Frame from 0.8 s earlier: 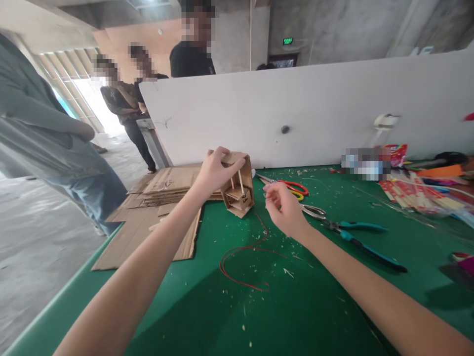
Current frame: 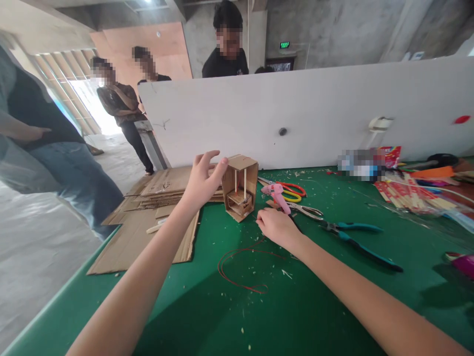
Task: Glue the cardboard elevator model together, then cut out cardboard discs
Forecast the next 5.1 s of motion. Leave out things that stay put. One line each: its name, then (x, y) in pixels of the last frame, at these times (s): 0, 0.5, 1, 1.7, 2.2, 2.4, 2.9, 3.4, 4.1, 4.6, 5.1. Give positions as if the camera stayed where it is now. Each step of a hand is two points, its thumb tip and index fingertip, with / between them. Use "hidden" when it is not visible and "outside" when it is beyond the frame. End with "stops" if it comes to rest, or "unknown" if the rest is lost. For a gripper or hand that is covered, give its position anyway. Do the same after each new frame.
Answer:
cardboard elevator model: (240, 188) (241, 189) (240, 188) (240, 213) (244, 217) (245, 217) (245, 218) (250, 217) (250, 218) (252, 219) (255, 218)
left hand: (226, 161)/(222, 153) (231, 179)/(228, 161) (222, 175)/(224, 158) (225, 173)/(230, 165) (228, 180)/(235, 170) (229, 180)/(236, 171) (232, 178)/(236, 171) (240, 178)/(241, 173) (239, 193)/(242, 170) (241, 197)/(244, 174) (244, 198)/(249, 173)
right hand: (260, 220)/(261, 223) (273, 228)/(270, 231) (286, 224)/(283, 218) (259, 182)/(264, 170) (258, 188)/(260, 172) (259, 188)/(261, 172) (257, 192)/(264, 178) (261, 191)/(267, 176) (258, 190)/(260, 170) (256, 190)/(261, 175) (256, 194)/(258, 174)

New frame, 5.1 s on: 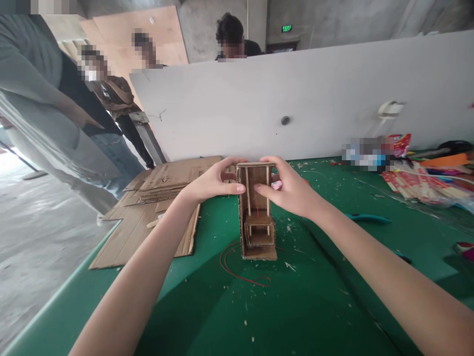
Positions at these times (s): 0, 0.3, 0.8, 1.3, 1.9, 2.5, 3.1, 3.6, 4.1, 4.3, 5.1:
cardboard elevator model: (256, 211) (257, 211) (257, 211) (257, 211) (258, 211) (258, 212) (258, 213) (258, 213) (258, 214) (259, 213) (242, 154)
left hand: (244, 189)/(249, 163) (247, 191)/(251, 161) (247, 191)/(254, 165) (246, 189)/(256, 166) (248, 188)/(257, 166) (247, 189)/(256, 167) (247, 189)/(256, 168) (247, 191)/(254, 167) (248, 192)/(256, 168) (248, 191)/(255, 166) (213, 154)/(213, 159)
right hand: (257, 185)/(259, 163) (257, 186)/(259, 165) (258, 187)/(259, 166) (257, 187)/(260, 164) (257, 187)/(260, 165) (257, 188)/(260, 167) (257, 189)/(261, 168) (257, 191)/(261, 168) (257, 191)/(261, 167) (257, 191)/(260, 167) (264, 165)/(271, 156)

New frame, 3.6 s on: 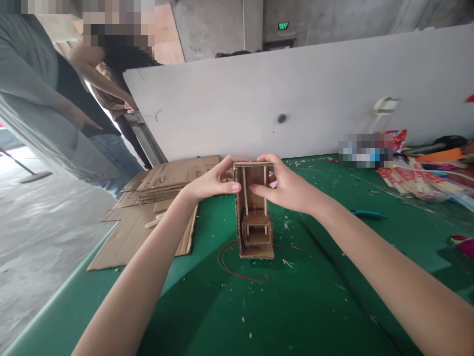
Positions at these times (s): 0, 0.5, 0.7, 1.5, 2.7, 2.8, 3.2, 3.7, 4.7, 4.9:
cardboard elevator model: (253, 210) (254, 210) (254, 210) (238, 152) (249, 179) stops
left hand: (242, 188)/(249, 165) (243, 188)/(251, 165) (243, 188)/(250, 164) (208, 152)/(209, 157) (239, 153)/(244, 139) (240, 150)/(248, 145) (241, 152)/(248, 148) (241, 153)/(248, 149) (245, 155)/(249, 152) (246, 152)/(251, 153)
right hand: (252, 188)/(256, 166) (252, 188)/(256, 165) (252, 188)/(255, 164) (259, 162)/(266, 154) (243, 156)/(242, 145) (243, 154)/(243, 146) (243, 156)/(243, 146) (243, 157)/(244, 145) (245, 158)/(243, 146) (249, 152)/(243, 144)

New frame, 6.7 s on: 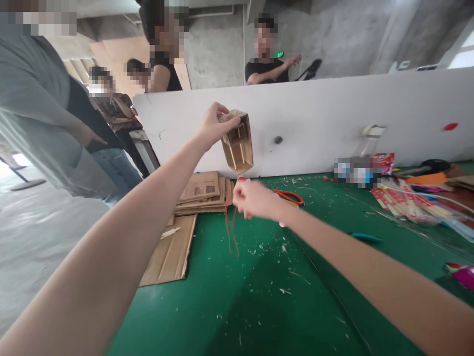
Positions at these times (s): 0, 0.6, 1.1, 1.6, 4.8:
cardboard elevator model: (237, 143) (253, 118) (255, 166) (249, 172) (248, 171)
red string: (231, 220) (321, 149) hidden hidden hidden
red and yellow scissors: (288, 198) (288, 198) (288, 198) (288, 198) (339, 188)
left hand: (235, 120)/(226, 113) (259, 105)/(248, 96) (265, 150)/(255, 142) (256, 155)/(248, 152) (242, 130)/(242, 140)
right hand: (238, 196)/(238, 200) (320, 124)/(317, 123) (283, 161)/(278, 152) (282, 172)/(275, 166) (328, 205)/(347, 203)

